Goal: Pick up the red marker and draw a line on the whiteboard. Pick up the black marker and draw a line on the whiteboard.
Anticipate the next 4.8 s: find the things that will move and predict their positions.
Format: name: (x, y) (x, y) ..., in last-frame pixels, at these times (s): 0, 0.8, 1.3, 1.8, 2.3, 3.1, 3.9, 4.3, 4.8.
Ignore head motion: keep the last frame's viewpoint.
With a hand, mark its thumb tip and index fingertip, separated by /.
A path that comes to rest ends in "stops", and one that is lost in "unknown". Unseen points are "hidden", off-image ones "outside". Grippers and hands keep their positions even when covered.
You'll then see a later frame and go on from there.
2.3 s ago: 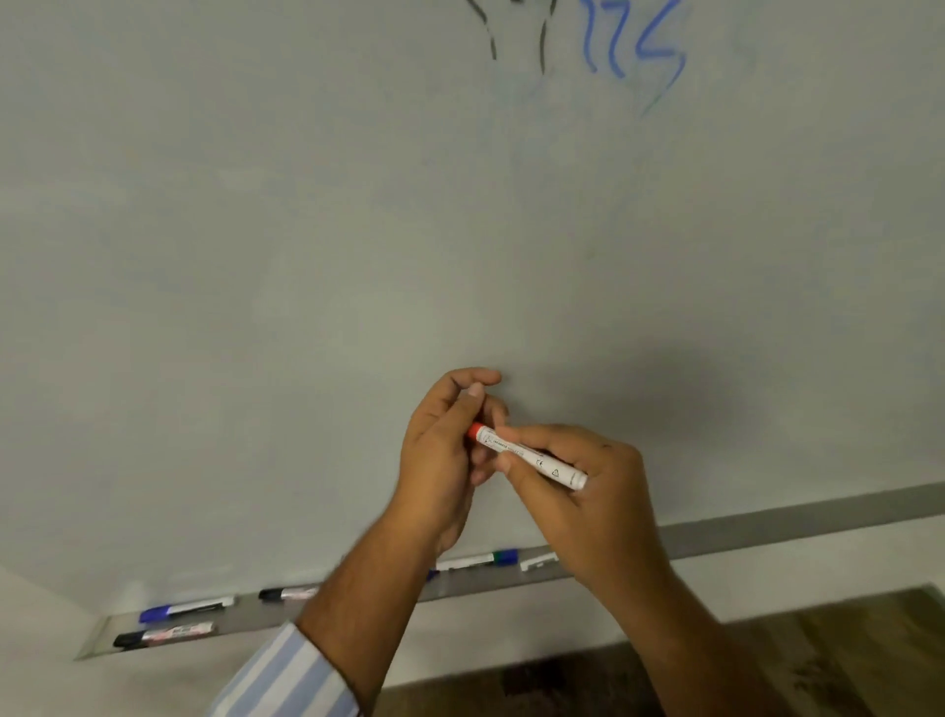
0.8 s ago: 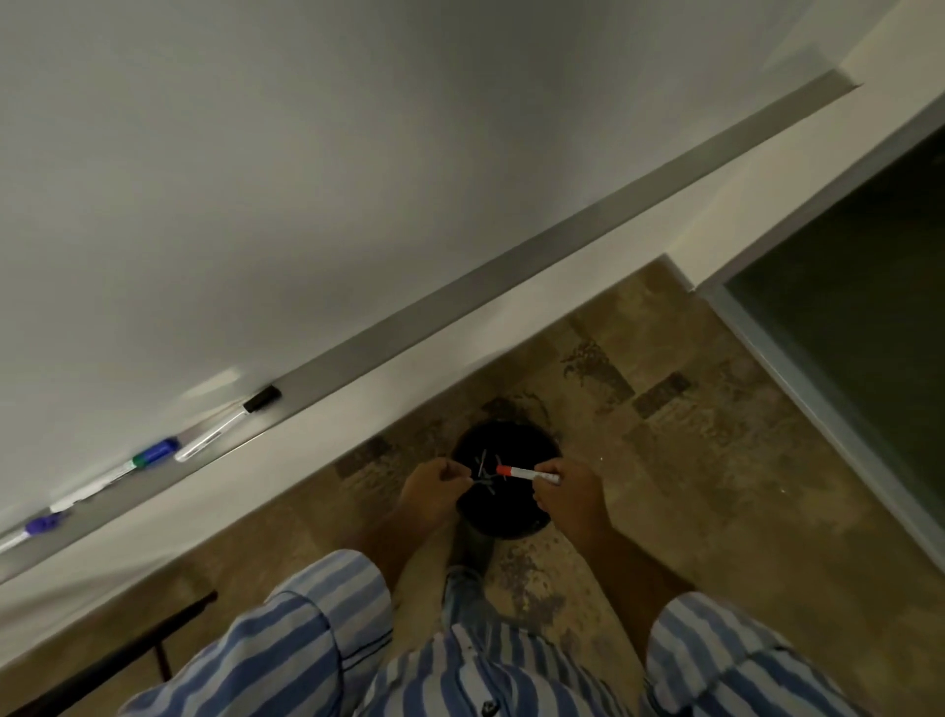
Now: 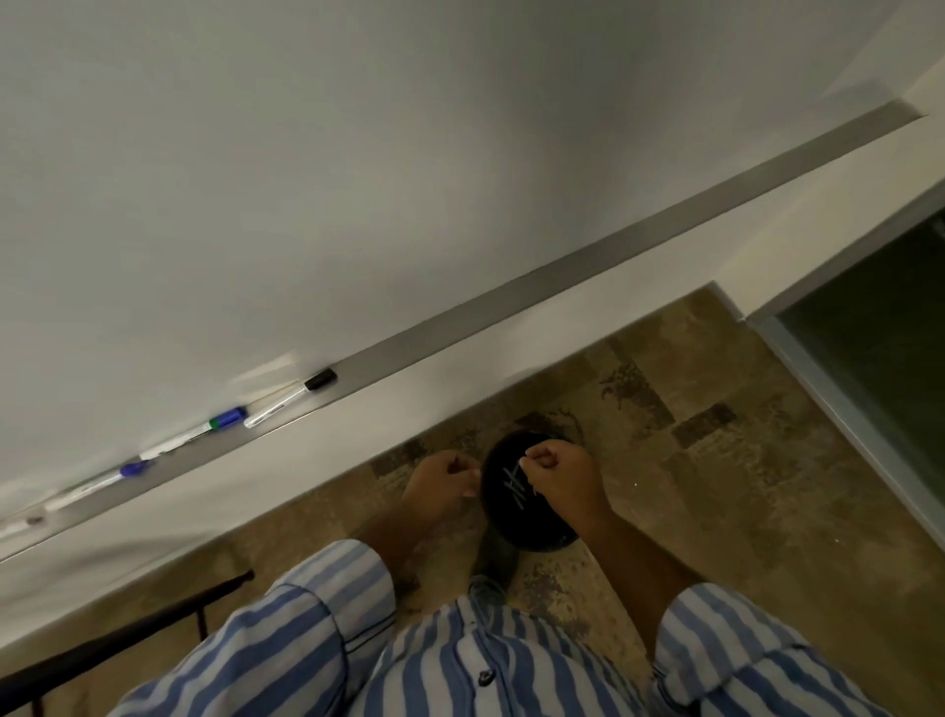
black marker: (291, 399) (291, 399) (291, 399) (266, 408) (247, 389) (153, 466) outside outside hidden
black marker cap: (320, 380) (320, 380) (320, 380) (290, 395) (199, 351) (82, 439) outside outside hidden
left hand: (475, 474)/(477, 474) (258, 447)/(255, 431) (243, 440)/(231, 419) (207, 434)/(207, 426) (176, 409)/(205, 391) (58, 458)/(75, 456) outside outside unknown
right hand: (522, 461)/(526, 463) (348, 400)/(352, 392) (309, 403)/(320, 395) (271, 395)/(281, 392) (209, 376)/(186, 388) (102, 473)/(99, 484) outside unknown

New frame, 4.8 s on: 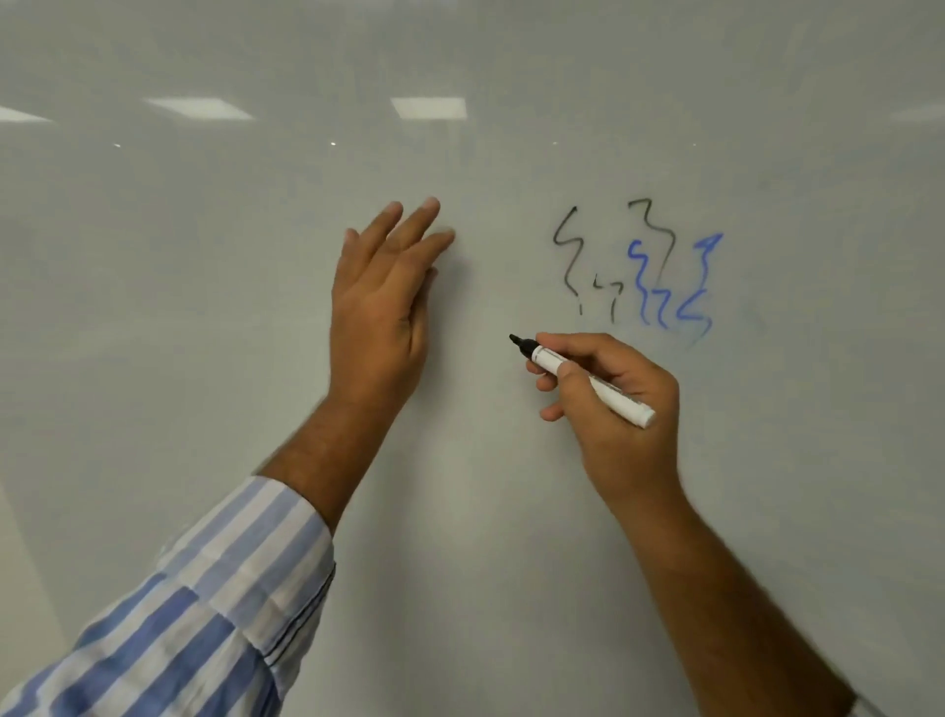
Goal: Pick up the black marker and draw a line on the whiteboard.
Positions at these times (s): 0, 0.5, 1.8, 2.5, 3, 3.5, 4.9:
black marker: (585, 381) (538, 309) (589, 391) (537, 419) (535, 431) (487, 454) (539, 558)
black marker cap: hidden hidden hidden hidden hidden (391, 397) (508, 506)
left hand: (416, 268)/(437, 235) (431, 228)/(401, 154) (427, 271)/(385, 201) (430, 306)/(393, 236) (386, 335)/(412, 279) (397, 398)/(416, 366) (505, 495)/(494, 468)
right hand: (565, 368)/(543, 350) (522, 280)/(520, 261) (582, 359)/(577, 354) (523, 392)/(523, 376) (510, 424)/(517, 411) (486, 462)/(472, 434) (528, 558)/(524, 516)

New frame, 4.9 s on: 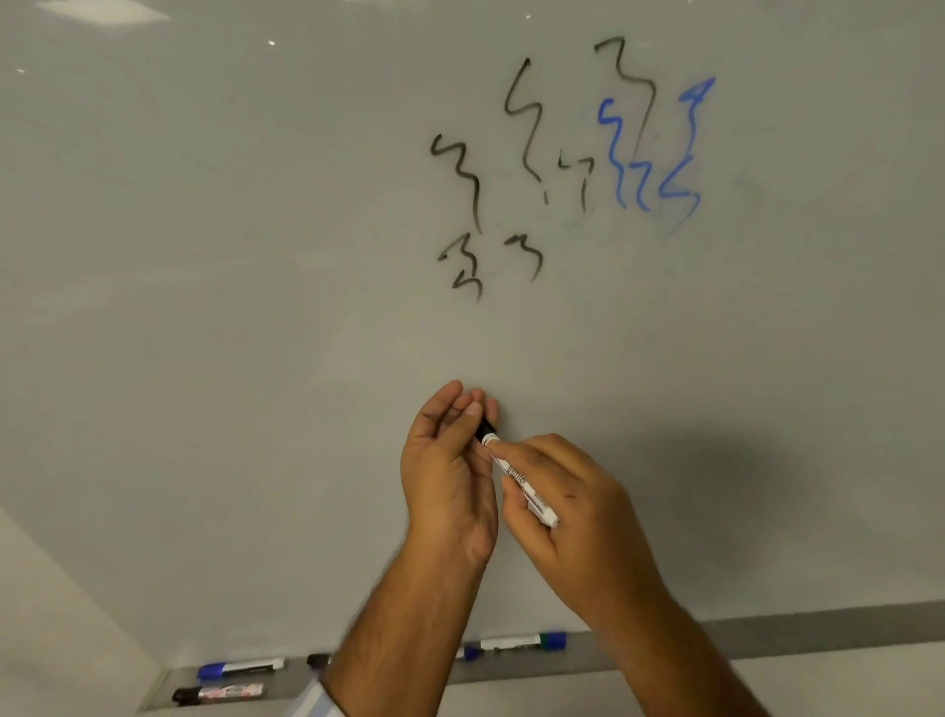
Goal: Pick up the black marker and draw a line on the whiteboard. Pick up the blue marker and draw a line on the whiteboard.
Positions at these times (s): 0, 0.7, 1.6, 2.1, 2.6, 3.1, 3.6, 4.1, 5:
black marker: (518, 476) (573, 489) (339, 629) (306, 675) (254, 681) stops
black marker cap: (483, 429) (524, 468) (304, 634) (275, 677) (219, 683) stops
blue marker: (467, 652) (467, 652) (467, 652) (467, 652) (467, 652) (467, 652) (467, 652) (451, 674) (522, 568)
left hand: (480, 417)/(466, 390) (531, 469)/(520, 436) (279, 643)/(290, 638) outside outside (303, 671)/(314, 667) (393, 659)/(399, 654) (408, 669)/(408, 656) (475, 592)/(487, 582)
right hand: (504, 479)/(499, 437) (581, 486)/(563, 461) (367, 633)/(356, 622) (328, 682)/(325, 672) (289, 674)/(292, 665) (383, 674)/(383, 670) (463, 663)/(471, 651) (457, 674)/(458, 663) (502, 587)/(497, 583)

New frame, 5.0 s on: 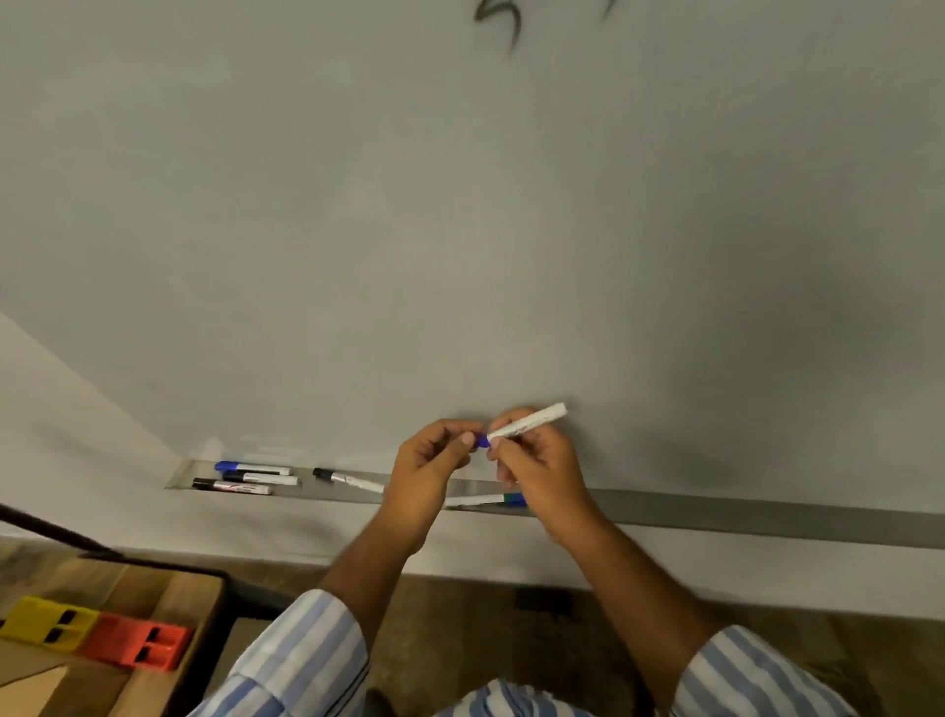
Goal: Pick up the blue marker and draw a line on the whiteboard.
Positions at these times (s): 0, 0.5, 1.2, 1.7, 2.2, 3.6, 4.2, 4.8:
blue marker: (521, 424) (532, 326) outside outside outside (660, 135) (540, 218) (720, 189)
left hand: (468, 439)/(481, 431) (471, 331)/(477, 305) outside outside outside outside outside (351, 21)/outside
right hand: (496, 439)/(492, 435) (536, 299)/(486, 309) outside outside outside (688, 73)/(685, 51) (539, 173)/(521, 138) (716, 152)/(704, 120)

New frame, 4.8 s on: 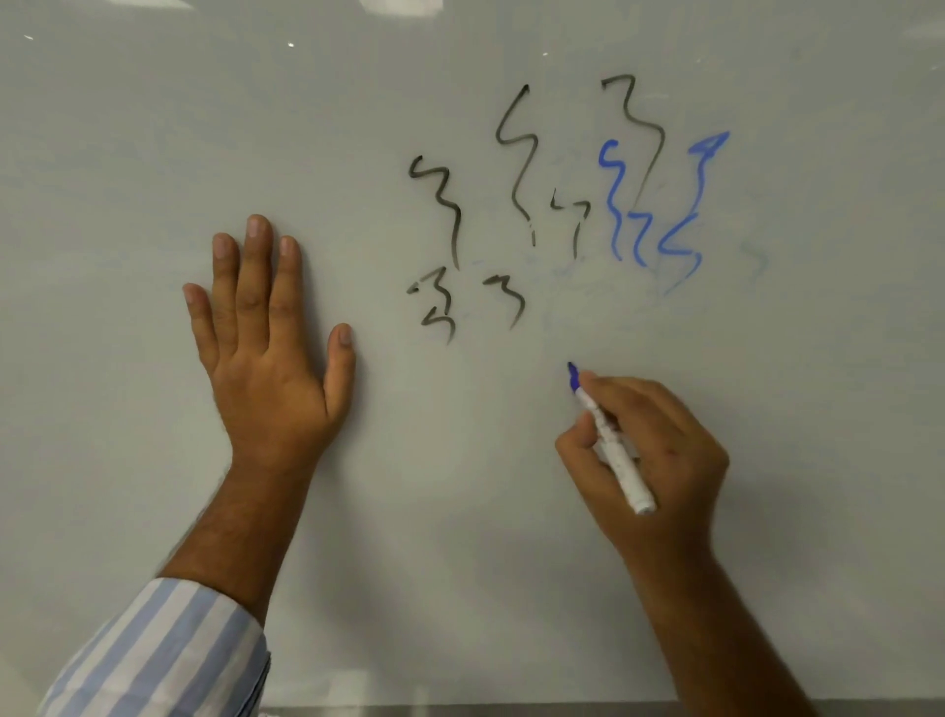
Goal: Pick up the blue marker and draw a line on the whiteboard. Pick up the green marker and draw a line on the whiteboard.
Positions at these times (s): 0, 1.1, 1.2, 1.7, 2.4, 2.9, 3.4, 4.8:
blue marker: (611, 441) (494, 517) (505, 514) (533, 631) outside outside hidden hidden
left hand: (330, 320)/(267, 243) (344, 361)/(290, 284) (344, 370)/(291, 293) (451, 591)/(464, 572) outside outside outside outside
right hand: (603, 414)/(591, 391) (478, 487)/(467, 469) (472, 494)/(469, 476) (515, 612)/(506, 601) outside outside outside outside

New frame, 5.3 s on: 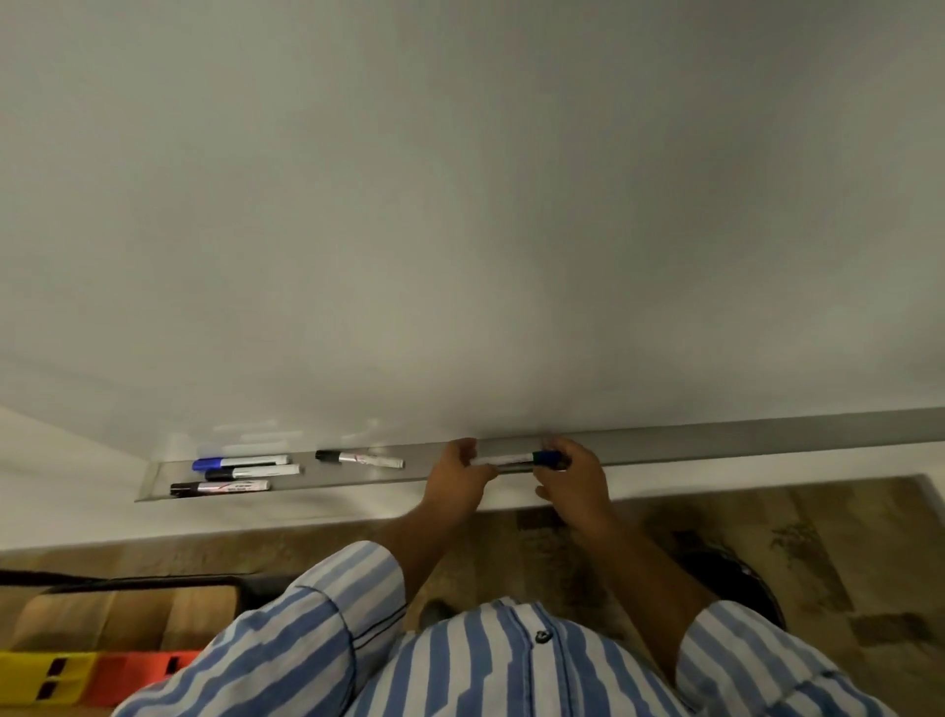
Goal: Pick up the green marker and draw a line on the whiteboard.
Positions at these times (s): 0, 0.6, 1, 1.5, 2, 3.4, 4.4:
green marker: (517, 460) (574, 436) (672, 402) (698, 384) (701, 291) hidden outside
blue marker cap: (549, 458) (578, 474) (614, 417) hidden hidden hidden hidden
left hand: (493, 468)/(475, 446) (530, 435)/(535, 418) (654, 425)/(648, 411) (670, 402)/(645, 414) (653, 267)/(564, 286) unknown
right hand: (538, 472)/(544, 444) (579, 462)/(575, 448) (648, 422)/(650, 406) (676, 400)/(677, 388) (658, 289)/(651, 274) unknown

